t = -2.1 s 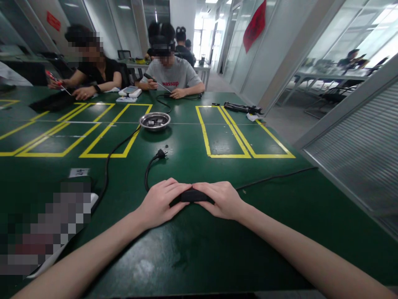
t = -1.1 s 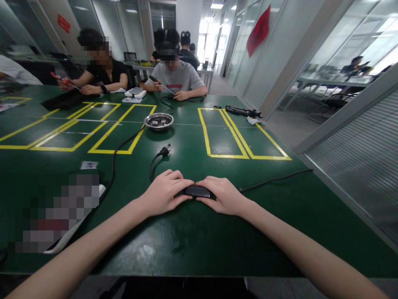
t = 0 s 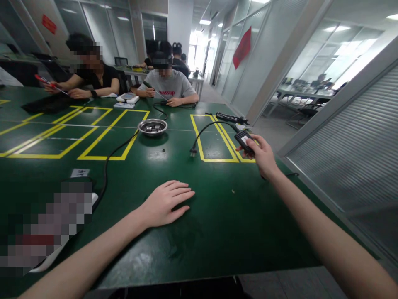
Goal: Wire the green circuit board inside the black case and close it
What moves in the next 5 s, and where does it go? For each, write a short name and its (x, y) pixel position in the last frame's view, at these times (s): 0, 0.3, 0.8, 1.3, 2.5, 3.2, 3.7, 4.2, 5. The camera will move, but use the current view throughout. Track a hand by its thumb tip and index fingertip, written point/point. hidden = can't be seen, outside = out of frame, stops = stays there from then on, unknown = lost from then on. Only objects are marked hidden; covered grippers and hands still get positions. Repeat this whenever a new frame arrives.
green circuit board: hidden hidden hidden hidden hidden hidden (214, 175) (204, 203) (191, 196)
black case lid: (245, 140) (274, 147) (268, 147) (257, 158) hidden hidden (199, 173) (195, 184) (195, 184)
black case base: (244, 145) (272, 151) (266, 150) (256, 161) hidden hidden (210, 185) (201, 213) (201, 213)
black power cord with plug: (210, 125) (249, 127) (267, 128) (254, 143) hidden hidden (188, 157) (167, 165) (161, 163)
left hand: (189, 207)/(197, 194) (187, 206)/(194, 197) (187, 206)/(195, 197) (188, 206)/(196, 198) (188, 210)/(193, 205) (188, 210)/(194, 205) (185, 197)/(188, 181) (191, 214)/(192, 196) (177, 206)/(190, 189)
right hand: (246, 140)/(246, 141) (273, 140)/(273, 147) (265, 151)/(270, 143) (252, 159)/(252, 152) unknown

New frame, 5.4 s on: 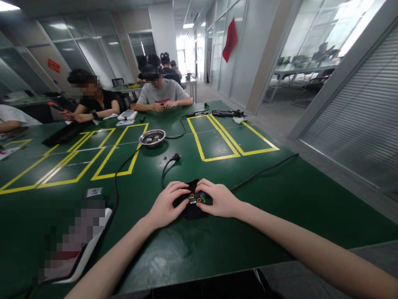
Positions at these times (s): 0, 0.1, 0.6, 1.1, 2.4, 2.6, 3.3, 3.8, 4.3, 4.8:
black case base: (197, 213) (197, 213) (197, 213) (197, 213) (197, 206) (196, 202) (194, 198) stops
black power cord with plug: (164, 169) (164, 168) (160, 174) (158, 175) (157, 175) (156, 174) stops
left hand: (186, 199)/(191, 193) (184, 196)/(188, 194) (186, 198)/(189, 196) (185, 195)/(188, 196) (185, 201)/(187, 204) (183, 197)/(185, 200) (181, 194)/(184, 195) (181, 194)/(184, 195) (180, 189)/(183, 190) (183, 187)/(184, 180)
right hand: (199, 204)/(196, 196) (199, 204)/(196, 197) (202, 201)/(194, 193) (211, 191)/(212, 193) (209, 206)/(212, 202) (204, 203)/(208, 198) (204, 192)/(207, 194) (205, 192)/(206, 193) (203, 189)/(205, 191) (201, 186)/(198, 177)

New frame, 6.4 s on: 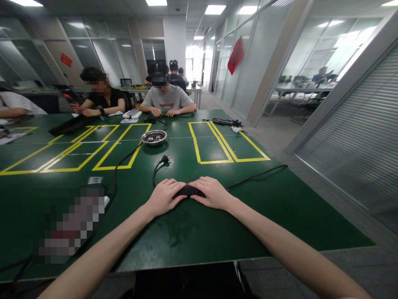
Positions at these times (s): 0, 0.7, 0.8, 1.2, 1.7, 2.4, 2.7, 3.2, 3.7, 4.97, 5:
green circuit board: (188, 193) (188, 193) (188, 193) (188, 193) (188, 193) (188, 193) (188, 193) (188, 193) (188, 193) (249, 156) (249, 156)
black case lid: (188, 189) (187, 190) (188, 190) (187, 187) (192, 193) (248, 148) (237, 158) (244, 153) (248, 153) (244, 158) (244, 158)
black case base: (188, 194) (188, 196) (188, 196) (187, 192) (192, 198) (247, 152) (236, 161) (243, 158) (245, 161) hidden hidden
black power cord with plug: (155, 169) (156, 170) (155, 171) (153, 170) (153, 171) (234, 128) (222, 143) (233, 141) stops
left hand: (186, 196)/(187, 188) (186, 189)/(187, 191) (186, 189)/(188, 192) (188, 195)/(187, 187) (186, 189)/(186, 191) (178, 188)/(185, 182) (179, 190)/(186, 184) (180, 192)/(186, 187) stops
right hand: (190, 196)/(188, 187) (196, 194)/(186, 189) (194, 194)/(185, 188) (190, 192)/(187, 188) (190, 201)/(180, 184) (243, 151)/(248, 142) (234, 161)/(234, 152) (241, 158)/(246, 150) (253, 153)/(251, 153) (249, 157)/(251, 152) (249, 157)/(250, 152)

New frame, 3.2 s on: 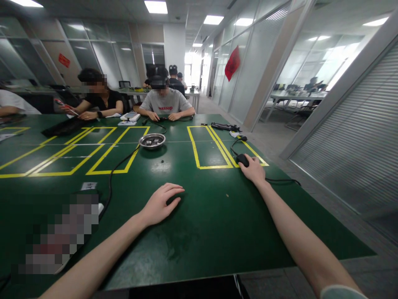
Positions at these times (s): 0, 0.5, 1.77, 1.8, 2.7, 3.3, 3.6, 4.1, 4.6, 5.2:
green circuit board: hidden (244, 163) (249, 162) (249, 162) (221, 173) (190, 201) (189, 203) (186, 202) (186, 198) (186, 198)
black case lid: (243, 159) (247, 159) (242, 164) (242, 164) (213, 174) (189, 190) (184, 186) stops
black case base: (242, 163) (243, 166) hidden hidden (219, 178) (188, 223) (188, 223) (188, 223) (188, 210) (188, 211)
black power cord with plug: (232, 146) (233, 147) (234, 146) (234, 146) (219, 153) (166, 171) (165, 172) (164, 172) (157, 173) (157, 172)
left hand: (178, 198)/(185, 193) (178, 198)/(185, 194) (179, 200)/(185, 199) (178, 200)/(185, 199) (179, 200)/(186, 196) (183, 218)/(188, 193) (184, 222)/(187, 194) (177, 202)/(179, 202) (177, 197)/(179, 199) (177, 198)/(178, 200)
right hand: (240, 163)/(244, 155) (252, 158)/(249, 159) (248, 162)/(250, 157) (247, 162)/(249, 157) (216, 177)/(216, 170) (191, 208)/(188, 199) (189, 209)/(186, 201) (187, 216)/(181, 198) (184, 207)/(185, 189) (183, 213)/(181, 188)

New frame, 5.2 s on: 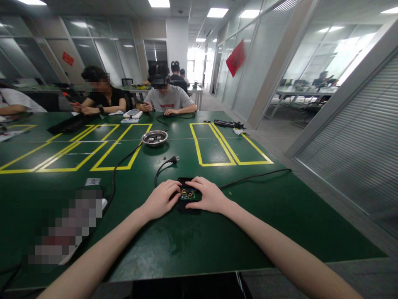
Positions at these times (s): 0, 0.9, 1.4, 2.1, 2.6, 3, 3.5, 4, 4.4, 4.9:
green circuit board: (188, 194) (189, 206) (187, 199) (186, 199) (186, 200) (186, 200) (186, 200) (186, 200) hidden hidden
black case lid: (186, 181) (186, 181) (186, 181) (186, 181) (186, 181) (185, 186) (185, 188) (185, 194) (186, 197) (189, 201)
left hand: (178, 194)/(179, 197) (180, 207)/(179, 207) (177, 198)/(179, 200) (177, 199)/(174, 207) (174, 185)/(176, 183) (175, 185)/(178, 184) (174, 189)/(175, 190) (172, 196)/(174, 197) (176, 197)/(175, 199) (191, 209)/(176, 206)
right hand: (185, 209)/(183, 185) (200, 203)/(200, 204) (198, 199)/(196, 199) (196, 198)/(198, 202) (194, 185)/(193, 182) (194, 186)/(193, 185) (196, 190)/(196, 190) (200, 195)/(200, 196) (196, 199)/(194, 194) (190, 212)/(189, 201)

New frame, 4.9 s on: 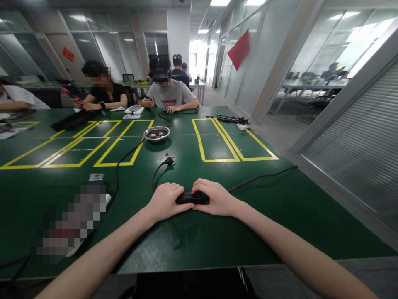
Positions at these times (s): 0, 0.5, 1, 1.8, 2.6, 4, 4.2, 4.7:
green circuit board: (189, 196) (189, 196) (189, 196) (189, 196) (189, 196) (189, 196) (248, 158) (189, 202)
black case lid: (192, 197) (190, 197) (195, 196) (193, 197) (246, 149) (248, 161) (244, 158) (180, 198)
black case base: (192, 202) (191, 201) (195, 201) (193, 203) (244, 153) hidden hidden (190, 208)
black power cord with plug: (155, 170) (154, 171) (154, 171) (151, 175) (232, 134) (240, 141) (237, 140) (175, 167)
left hand: (193, 205)/(179, 201) (194, 201)/(184, 200) (191, 206)/(197, 188) (192, 205)/(189, 194) (187, 200)/(192, 195) (187, 201)/(189, 202) (187, 201)/(189, 202) (189, 208)/(187, 195)
right hand: (192, 207)/(192, 197) (188, 207)/(191, 201) (194, 190)/(194, 198) (193, 205)/(196, 196) (241, 151)/(246, 151) (251, 154)/(271, 142) (246, 160)/(252, 155) (191, 209)/(185, 200)

